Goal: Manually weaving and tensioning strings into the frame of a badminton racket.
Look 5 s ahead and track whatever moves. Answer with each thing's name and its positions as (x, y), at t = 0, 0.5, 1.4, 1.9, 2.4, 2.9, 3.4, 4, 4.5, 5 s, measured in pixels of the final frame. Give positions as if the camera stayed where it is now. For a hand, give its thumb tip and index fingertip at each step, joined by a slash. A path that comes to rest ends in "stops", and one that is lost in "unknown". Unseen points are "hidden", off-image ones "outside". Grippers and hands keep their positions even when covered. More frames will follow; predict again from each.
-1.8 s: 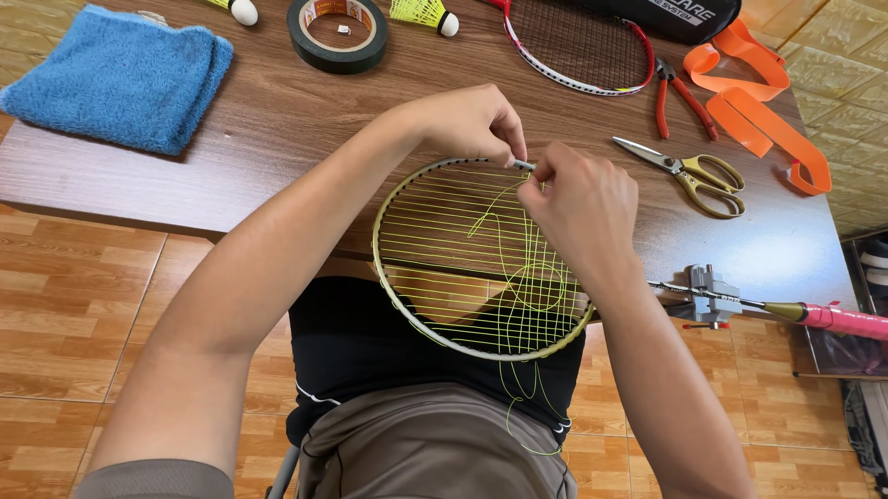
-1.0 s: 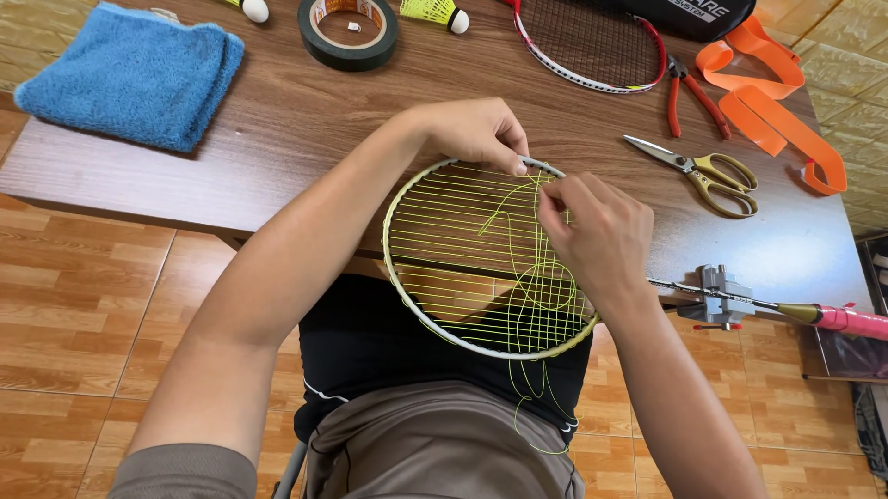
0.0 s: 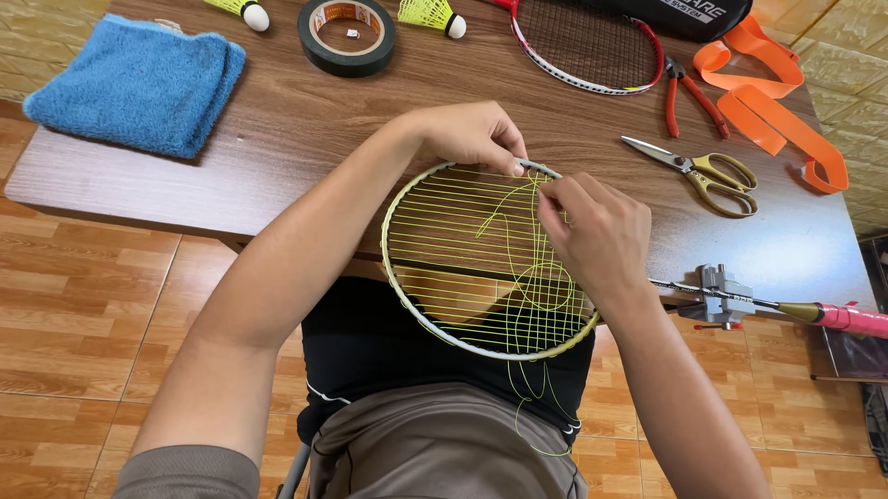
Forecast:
neon yellow racket string: (537, 219) (535, 213) (534, 143) (549, 127) (525, 141) (524, 129) (543, 131) (536, 142) stops
left hand: (517, 176)/(519, 176) (518, 176)/(520, 177) (506, 18)/(515, 23) (543, 149)/(547, 153) (528, 106)/(536, 53) (514, 52)/(501, 31) (539, 137)/(534, 136) (539, 142)/(530, 132) stops
right hand: (540, 194)/(549, 199) (538, 190)/(552, 198) (557, 51)/(548, 58) unknown

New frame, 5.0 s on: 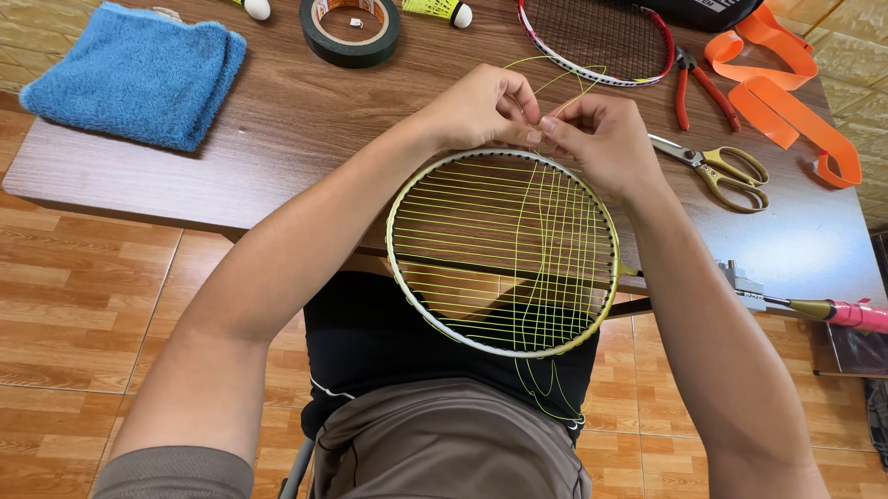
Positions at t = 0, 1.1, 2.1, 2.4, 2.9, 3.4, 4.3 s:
left hand: (539, 140)/(531, 122) (540, 143)/(533, 124) (542, 138)/(535, 117) (539, 139)/(535, 120) (539, 147)/(539, 125) (534, 130)/(527, 131) (510, 166)/(521, 148)

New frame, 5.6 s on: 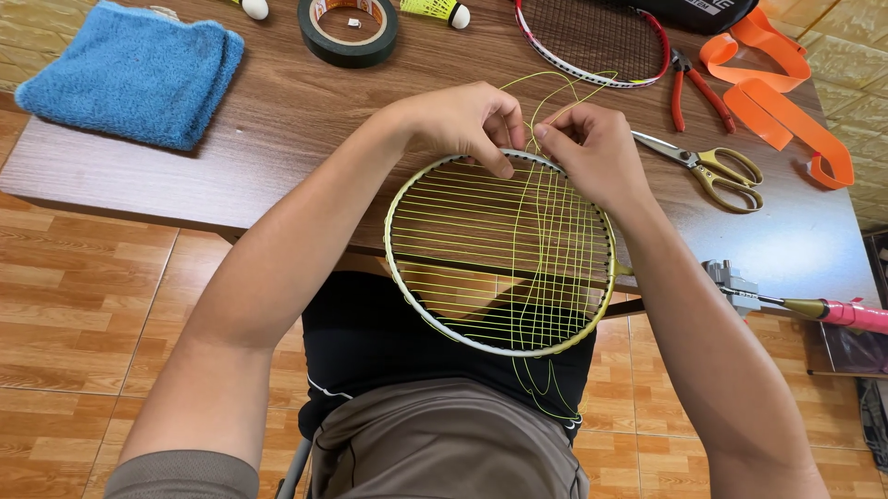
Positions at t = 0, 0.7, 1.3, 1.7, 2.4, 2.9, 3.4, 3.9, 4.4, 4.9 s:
neon yellow racket string: (533, 141) (537, 160) (543, 164) (542, 162) (538, 138) (524, 162) (522, 162) (517, 166) stops
left hand: (505, 179)/(514, 150) (510, 186)/(522, 163) (522, 170)/(519, 156) (528, 173)/(522, 166) (528, 138)/(522, 127) (483, 185)/(474, 177) (487, 193)/(476, 185) (492, 184)/(485, 173) (501, 193)/(501, 187) (484, 183)/(481, 174)
right hand: (539, 129)/(543, 136) (542, 145)/(542, 150) (543, 140)/(532, 150) (541, 143)/(532, 153) (561, 136)/(557, 139) (537, 168)/(540, 164) (528, 172)/(535, 169) (515, 181)/(512, 177) (516, 169)/(511, 161) (527, 174)/(528, 177)

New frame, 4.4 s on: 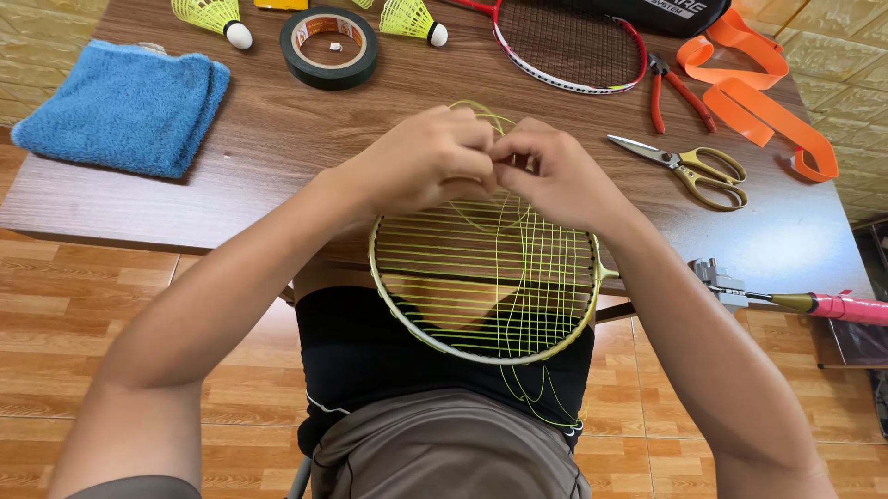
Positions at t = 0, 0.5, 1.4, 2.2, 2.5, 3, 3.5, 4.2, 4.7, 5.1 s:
neon yellow racket string: (497, 180) (489, 184) (485, 196) (494, 197) (484, 195) (495, 209) (489, 187) (471, 207) (465, 213) (482, 213)
left hand: (480, 205)/(479, 200) (461, 197)/(456, 188) (462, 213)/(454, 203) (458, 206)/(456, 208) (454, 206)/(441, 208) (466, 221)/(462, 221) (487, 188)/(480, 180) (430, 231)/(425, 222) (444, 231)/(435, 219) (449, 232)/(446, 232)
right hand: (494, 181)/(489, 173) (504, 186)/(506, 188) (494, 216)/(488, 208) (490, 206)/(484, 196) (490, 204)/(488, 201) (489, 206)/(486, 201) (491, 193)/(480, 178) (484, 210)/(492, 207) (471, 228)/(476, 220) (481, 219)/(479, 207)

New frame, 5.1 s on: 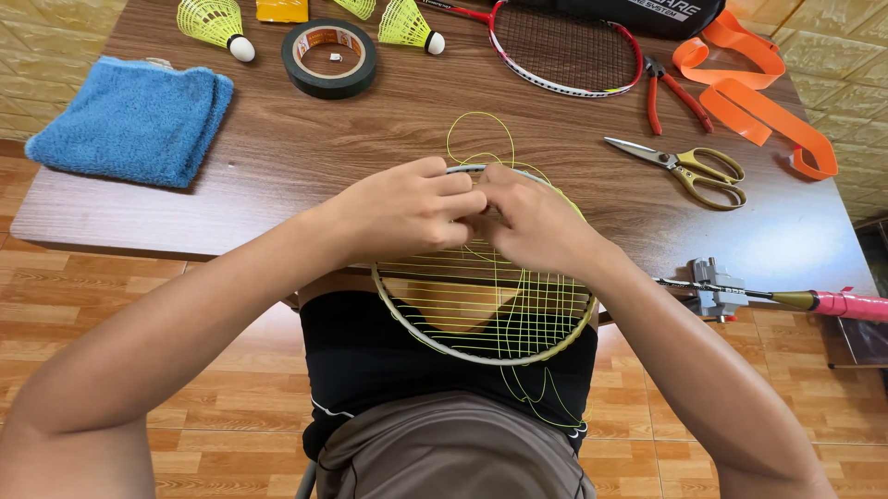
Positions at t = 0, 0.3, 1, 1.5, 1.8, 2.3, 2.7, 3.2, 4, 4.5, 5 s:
neon yellow racket string: (479, 215) (471, 206) (467, 210) (461, 204) (469, 195) (468, 199) (456, 216) (450, 215) (464, 215) stops
left hand: (446, 235)/(444, 234) (460, 220)/(459, 204) (390, 295)/(398, 287) (419, 220)/(420, 206) (434, 194)/(432, 176) (441, 222)/(435, 209) (418, 245)/(405, 234) (430, 246)/(414, 239) (440, 246)/(447, 246) (443, 268)/(457, 256) (428, 241)/(424, 231)
right hand: (478, 221)/(475, 209) (478, 207)/(467, 200) (502, 245)/(493, 235) (500, 237)/(494, 227) (487, 218)/(472, 170) (515, 175)/(513, 180) (472, 226)/(481, 220) (459, 243)/(468, 233) (469, 237)/(466, 226) (506, 254)/(507, 241) (476, 291)/(470, 277)

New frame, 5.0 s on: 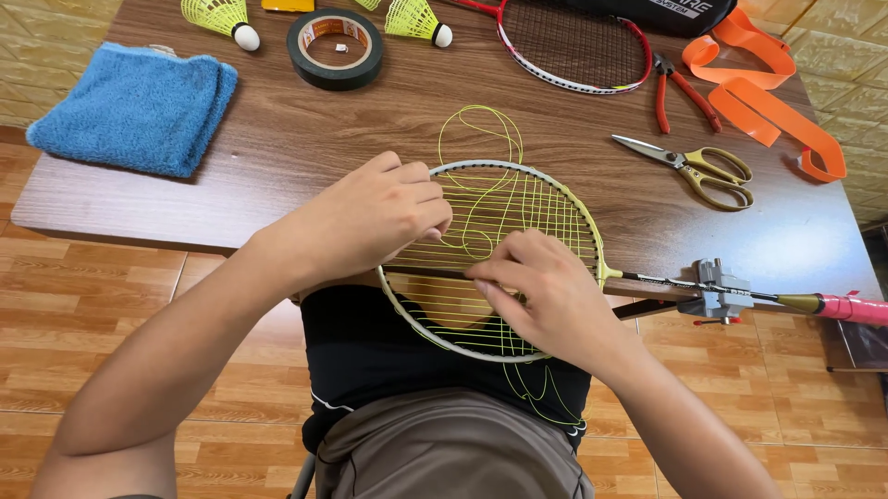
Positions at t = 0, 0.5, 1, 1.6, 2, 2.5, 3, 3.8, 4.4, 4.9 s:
left hand: (434, 238)/(430, 228) (429, 242)/(433, 236) (440, 258)/(434, 250) (439, 259)/(434, 255) (435, 258)/(431, 251) (433, 248)/(430, 246) (437, 244)/(426, 243) (432, 251)/(426, 248) stops
right hand: (481, 291)/(476, 276) (478, 269)/(481, 257) (472, 270)/(470, 262) (471, 272)/(471, 266) (450, 271)/(465, 275) (432, 261)/(452, 267) (432, 264)/(442, 271) (438, 269)/(451, 278) (435, 269)/(443, 274) (449, 262)/(452, 259)

